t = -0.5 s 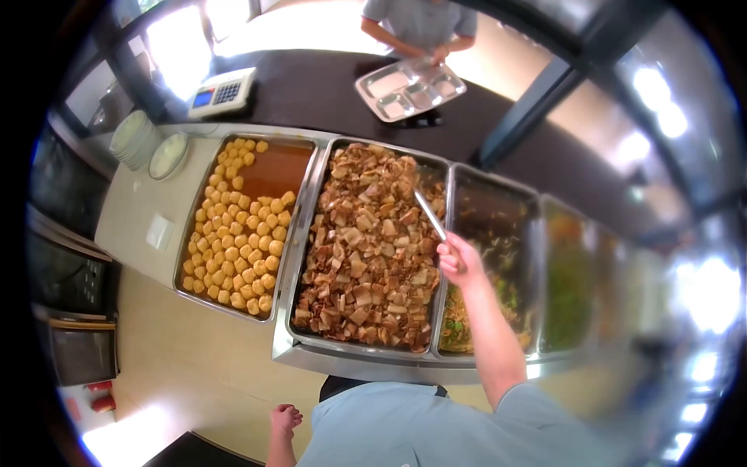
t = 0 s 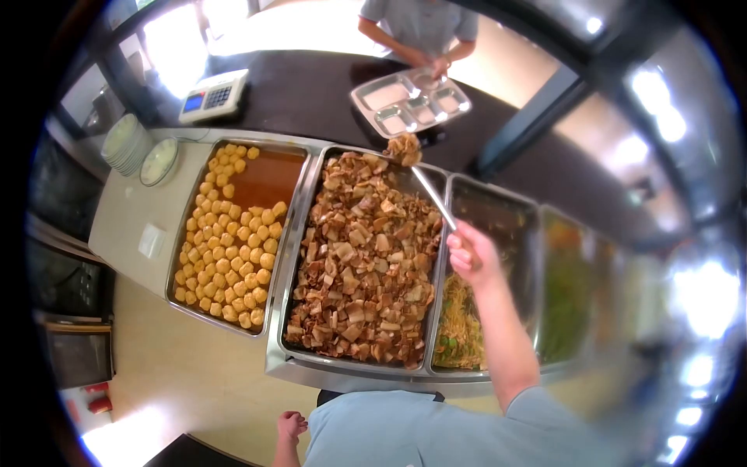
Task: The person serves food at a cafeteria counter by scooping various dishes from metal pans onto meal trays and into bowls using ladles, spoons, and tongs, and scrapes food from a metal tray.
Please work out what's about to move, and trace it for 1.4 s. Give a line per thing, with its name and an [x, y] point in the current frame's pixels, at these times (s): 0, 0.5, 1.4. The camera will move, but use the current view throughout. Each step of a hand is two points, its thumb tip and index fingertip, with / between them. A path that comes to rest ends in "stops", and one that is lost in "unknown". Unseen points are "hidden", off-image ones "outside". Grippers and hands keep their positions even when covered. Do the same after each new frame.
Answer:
long-handled metal serving ladle: [430, 190] [419, 148] [433, 272]
left hand: [298, 415]/[298, 414] [297, 418]/[298, 416] [296, 391]/[296, 390]
right hand: [462, 226]/[450, 220] [426, 182]/[427, 171] [435, 336]/[442, 317]

